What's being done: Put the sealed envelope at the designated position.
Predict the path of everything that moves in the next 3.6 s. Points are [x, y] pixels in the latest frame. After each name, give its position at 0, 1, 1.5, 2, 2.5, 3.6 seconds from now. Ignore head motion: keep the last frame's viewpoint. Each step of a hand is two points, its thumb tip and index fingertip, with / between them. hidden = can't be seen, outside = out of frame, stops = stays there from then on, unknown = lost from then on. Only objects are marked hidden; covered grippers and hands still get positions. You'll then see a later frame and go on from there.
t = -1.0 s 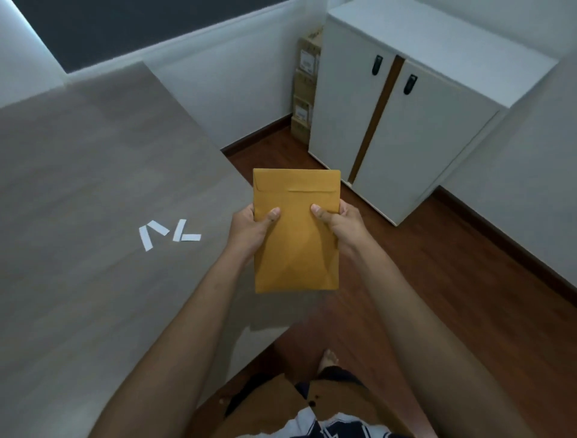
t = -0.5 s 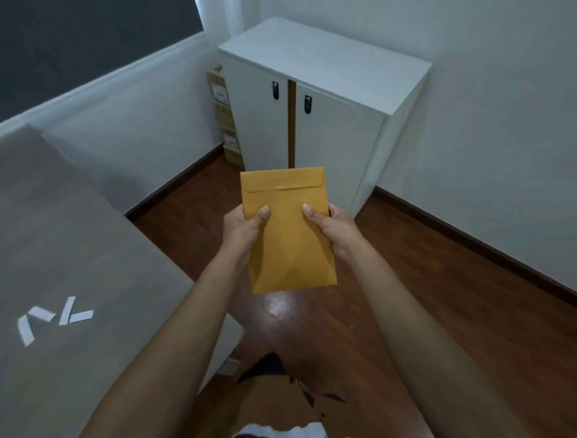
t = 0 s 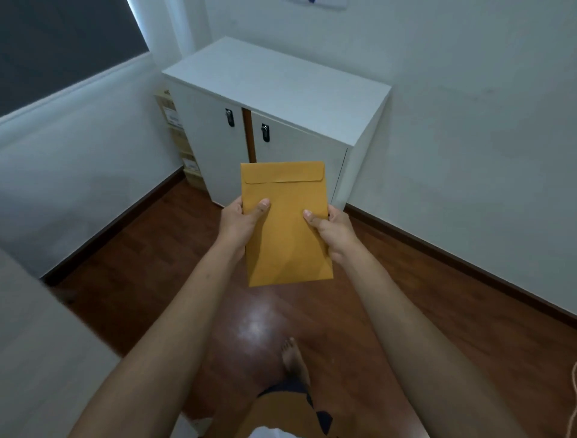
yellow-brown sealed envelope: [287, 223] [274, 104] [263, 72] [261, 66] [267, 80] [273, 87]
left hand: [270, 198]/[263, 195] [267, 89]/[257, 86] [257, 57]/[252, 55] [253, 53]/[250, 50] [260, 75]/[256, 70] [260, 78]/[258, 68]
right hand: [302, 211]/[306, 206] [286, 94]/[290, 97] [275, 64]/[281, 71] [275, 64]/[285, 65] [279, 75]/[288, 75] [289, 93]/[295, 88]

